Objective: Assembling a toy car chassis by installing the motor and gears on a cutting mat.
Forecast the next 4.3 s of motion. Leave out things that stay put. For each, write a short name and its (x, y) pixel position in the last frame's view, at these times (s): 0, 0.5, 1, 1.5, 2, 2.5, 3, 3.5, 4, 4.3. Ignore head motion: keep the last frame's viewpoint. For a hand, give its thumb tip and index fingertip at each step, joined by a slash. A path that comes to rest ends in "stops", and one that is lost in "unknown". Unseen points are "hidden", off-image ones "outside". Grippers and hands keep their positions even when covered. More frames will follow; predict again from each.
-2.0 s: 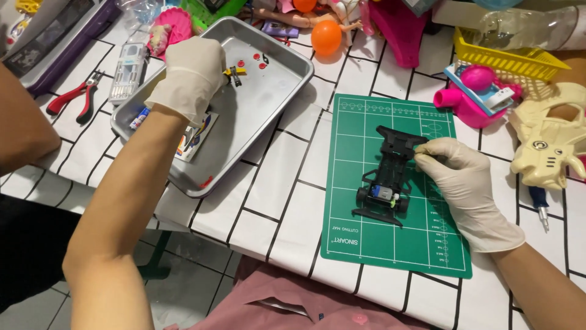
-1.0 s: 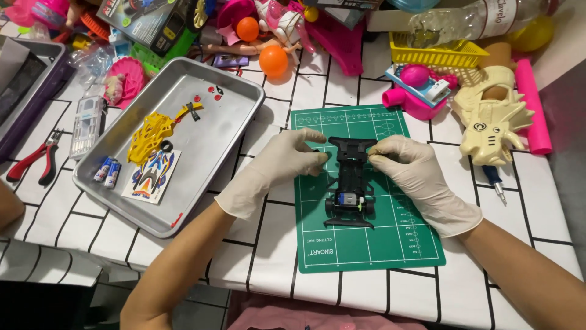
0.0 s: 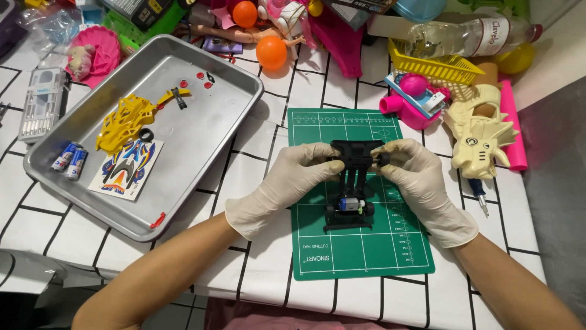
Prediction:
right hand: (376, 166)/(383, 148) (381, 168)/(387, 148) (378, 170)/(386, 149) (382, 161)/(389, 142) (382, 160)/(389, 143) (381, 161)/(390, 143) (381, 161)/(390, 144) (377, 167)/(385, 149) (379, 172)/(390, 150) (383, 173)/(394, 151)

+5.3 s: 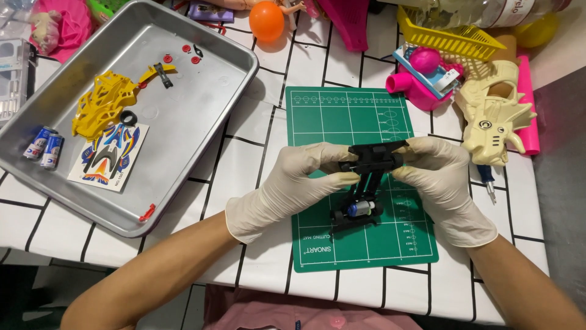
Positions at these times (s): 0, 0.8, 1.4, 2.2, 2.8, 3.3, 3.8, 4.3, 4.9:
small black wheel with axle: (396, 160) (392, 152) (398, 149) (393, 152) (393, 153) (392, 152) (388, 154) (390, 155) (386, 153)
left hand: (357, 177)/(359, 153) (354, 163)/(352, 144) (353, 161)/(348, 134) (350, 161)/(347, 140) (351, 163)/(349, 141) (353, 164)/(348, 142) (352, 161)/(348, 140) (352, 164)/(346, 142) (352, 165)/(345, 147)
right hand: (390, 172)/(404, 149) (384, 160)/(385, 144) (386, 153)/(390, 147) (379, 154)/(383, 151) (381, 154)/(384, 150) (377, 155)/(380, 147) stops

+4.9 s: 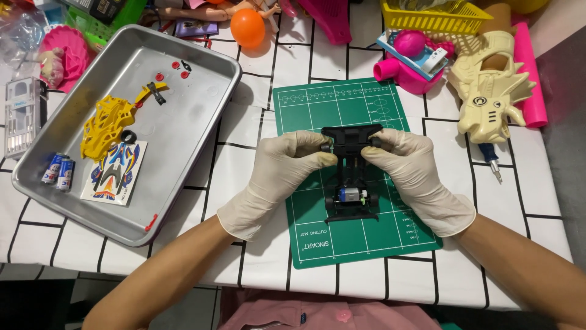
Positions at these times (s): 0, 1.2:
left hand: (337, 158)/(330, 141) (331, 148)/(328, 144)

